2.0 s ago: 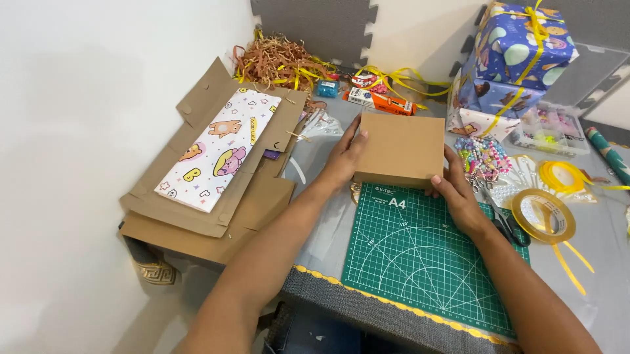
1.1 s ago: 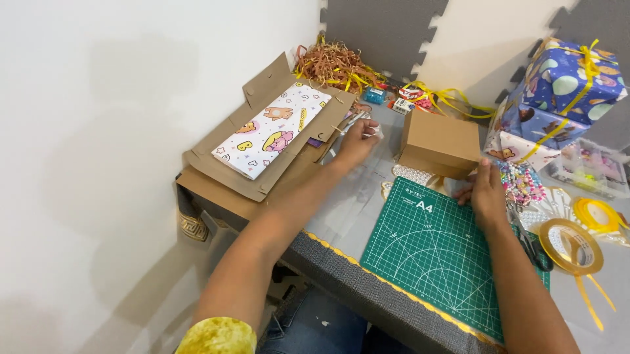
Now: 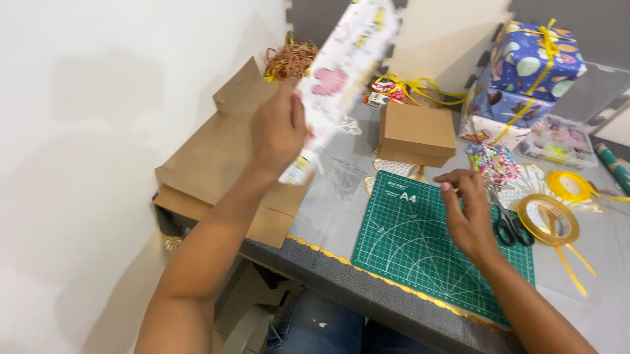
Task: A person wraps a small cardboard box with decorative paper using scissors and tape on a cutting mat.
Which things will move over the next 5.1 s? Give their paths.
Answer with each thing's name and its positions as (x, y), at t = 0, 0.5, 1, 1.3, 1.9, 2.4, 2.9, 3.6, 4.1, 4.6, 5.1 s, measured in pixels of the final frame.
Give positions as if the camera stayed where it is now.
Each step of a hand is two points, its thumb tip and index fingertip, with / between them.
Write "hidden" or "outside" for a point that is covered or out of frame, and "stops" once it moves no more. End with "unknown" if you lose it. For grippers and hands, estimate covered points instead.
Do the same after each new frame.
white bear-print wrapping paper: (340, 87) (426, 195) (430, 194) (430, 194) (437, 185) (445, 182) (452, 206) (432, 258) (421, 259) (426, 263) (427, 259)
left hand: (296, 97)/(297, 96) (393, 192)/(398, 172) (429, 252)/(415, 181) (410, 210)/(400, 179) (397, 193)/(393, 176) (402, 191)/(396, 180) (324, 221)/(324, 226) (334, 251)/(339, 224) (377, 253)/(362, 204) (294, 199)/(294, 174) (286, 198)/(287, 200)
right hand: (447, 184)/(438, 179) (449, 207)/(439, 205) (442, 212)/(441, 213) (450, 206)/(448, 210) (482, 197)/(502, 179) (455, 218)/(456, 214) (596, 236)/(614, 238) (505, 264)/(538, 223) (418, 246)/(423, 213) stops

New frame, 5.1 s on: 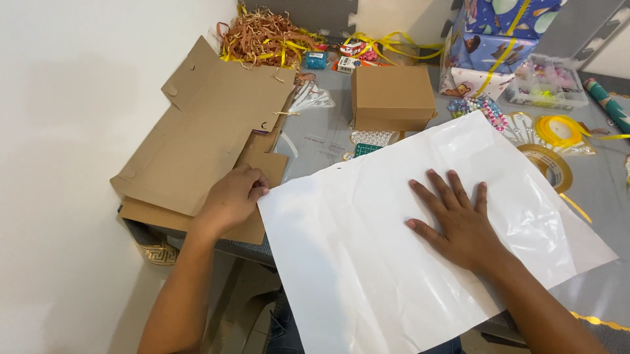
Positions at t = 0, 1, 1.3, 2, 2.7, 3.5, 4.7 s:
white bear-print wrapping paper: (418, 234) (388, 241) (362, 240) (377, 211) (407, 242) (447, 225) (419, 123)
black-handled scissors: hidden hidden hidden (498, 183) (522, 199) hidden (484, 27)
left hand: (264, 189)/(266, 191) (227, 223)/(240, 234) (223, 257)/(211, 279) (267, 247)/(278, 255) (360, 287)/(364, 287) (380, 269)/(382, 277) (362, 238)/(365, 246)
right hand: (410, 222)/(411, 185) (383, 244)/(375, 203) (370, 247)/(346, 205) (486, 189)/(507, 190) (519, 205)/(533, 205) unknown

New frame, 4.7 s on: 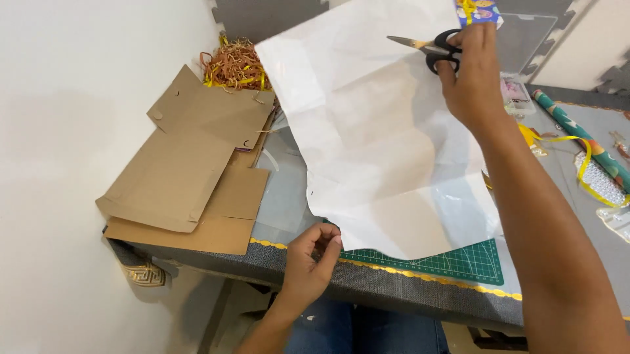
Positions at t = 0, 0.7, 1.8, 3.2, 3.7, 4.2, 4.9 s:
white bear-print wrapping paper: (384, 133) (363, 155) (362, 156) (361, 158) (362, 155) (362, 155) (345, 177)
black-handled scissors: (433, 49) (393, 309) (389, 312) (397, 319) (411, 335) (437, 325) (402, 250)
left hand: (339, 240)/(343, 247) (350, 255)/(348, 259) (359, 271)/(356, 270) (339, 257)/(338, 263) (317, 241)/(319, 262) (284, 224)/(265, 200) (280, 234)/(287, 232)
right hand: (445, 63)/(456, 43) (385, 330)/(392, 341) (390, 328)/(399, 346) (397, 332)/(413, 345) (417, 347)/(446, 351) (448, 344)/(443, 351) (405, 264)/(399, 259)

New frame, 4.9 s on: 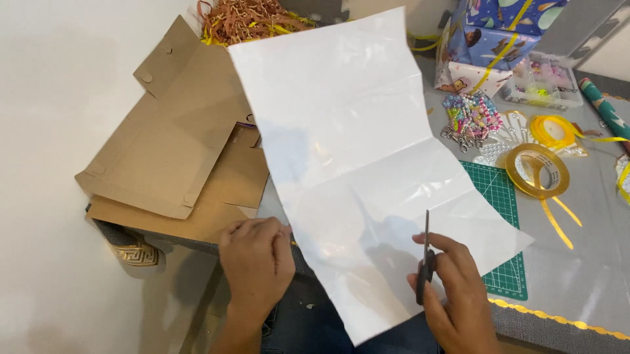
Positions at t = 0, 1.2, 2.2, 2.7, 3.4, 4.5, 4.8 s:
small brown cardboard box: hidden hidden (335, 73) (401, 53) (409, 162) (416, 157) (416, 157)
white bear-print wrapping paper: (364, 172) (363, 176) (241, 201) (291, 191) (392, 210) (396, 206) (396, 206)
black-handled scissors: (425, 265) (519, 160) (523, 166) stops
left hand: (285, 232)/(293, 229) (282, 189)/(232, 147) (155, 236)/(139, 213) (196, 197)/(188, 169) (329, 136)/(322, 110) (264, 102)/(263, 71) (359, 141)/(375, 128)
right hand: (423, 277)/(417, 270) (511, 167)/(536, 193) (313, 109)/(360, 59) (399, 102)/(435, 33) (430, 216)/(416, 136) (426, 217)/(430, 127) (442, 202)/(444, 131)

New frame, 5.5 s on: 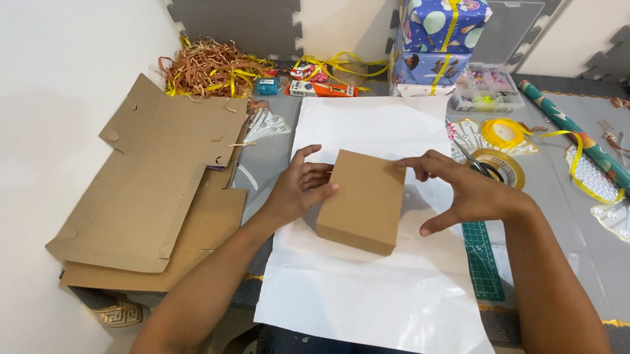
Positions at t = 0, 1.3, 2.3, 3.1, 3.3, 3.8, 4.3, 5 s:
small brown cardboard box: (362, 201) (371, 170) (375, 175) (378, 175) hidden hidden hidden hidden
white bear-print wrapping paper: (372, 226) (372, 226) (374, 223) (410, 221) (402, 170) (379, 158) (378, 160) (381, 163)
left hand: (334, 185)/(324, 152) (334, 193)/(330, 147) (361, 320)/(379, 309) (390, 223)/(395, 220) (393, 156)/(384, 144) (371, 132)/(368, 124) (369, 137)/(355, 140) (373, 141)/(363, 129)
right hand: (422, 233)/(396, 165) (400, 215)/(393, 140) (400, 206)/(395, 147) (406, 214)/(394, 156) (415, 191)/(404, 146) (442, 157)/(436, 132) (481, 192)/(442, 162) (466, 172)/(489, 129)

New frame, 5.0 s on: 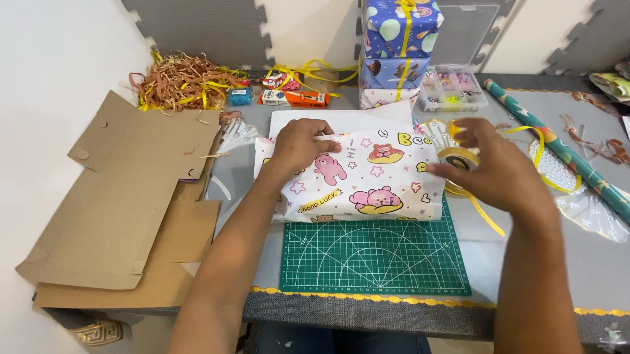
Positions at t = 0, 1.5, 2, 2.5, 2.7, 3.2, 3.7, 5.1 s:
white bear-print wrapping paper: (352, 169) (342, 175) (345, 176) (343, 173) (344, 174) (345, 174) (347, 179) (350, 190)
left hand: (342, 148)/(332, 136) (314, 129)/(313, 131) (332, 172)/(337, 153) (329, 175)/(323, 150) (331, 182)/(332, 158) (350, 192)/(340, 158) (359, 206)/(335, 157) (355, 212)/(330, 179)
right hand: (428, 175)/(449, 132) (327, 188)/(353, 156) (327, 189)/(342, 142) (336, 190)/(343, 153) (337, 190)/(343, 153) (348, 139)/(338, 123) (351, 122)/(346, 113) (346, 203)/(353, 184)

